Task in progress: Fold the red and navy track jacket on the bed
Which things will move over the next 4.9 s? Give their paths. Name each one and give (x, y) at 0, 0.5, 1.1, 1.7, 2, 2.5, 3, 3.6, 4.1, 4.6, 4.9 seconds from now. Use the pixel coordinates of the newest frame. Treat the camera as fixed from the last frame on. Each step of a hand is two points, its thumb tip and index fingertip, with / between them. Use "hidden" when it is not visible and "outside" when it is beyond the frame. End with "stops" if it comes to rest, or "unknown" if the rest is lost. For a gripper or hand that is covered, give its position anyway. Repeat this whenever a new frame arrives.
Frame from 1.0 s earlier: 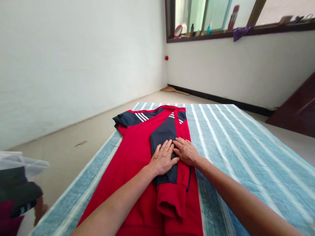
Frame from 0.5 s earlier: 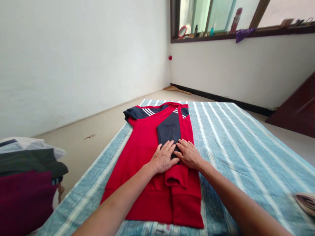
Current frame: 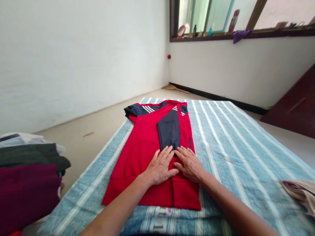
left hand: (178, 171)/(175, 152) (175, 174)/(174, 157) (172, 179)/(173, 163) (172, 179)/(173, 163) (173, 179)/(173, 163) (174, 187)/(173, 163) stops
right hand: (176, 164)/(174, 152) (175, 184)/(173, 168) (174, 183)/(172, 170) (173, 179)/(172, 165) (178, 176)/(175, 166) (192, 165)/(189, 161) (181, 177)/(176, 169) stops

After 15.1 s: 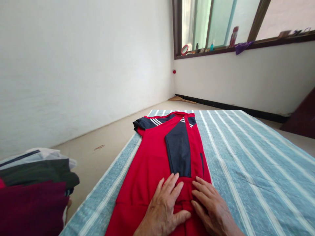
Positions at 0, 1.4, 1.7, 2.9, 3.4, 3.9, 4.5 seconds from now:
red and navy track jacket: (163, 168) (163, 168) (163, 168) (162, 166) (162, 161) (163, 160) (163, 155)
right hand: (195, 201)/(190, 197) (195, 201)/(189, 196) (195, 201)/(190, 197) (173, 172)/(171, 164) (171, 166)/(173, 156) stops

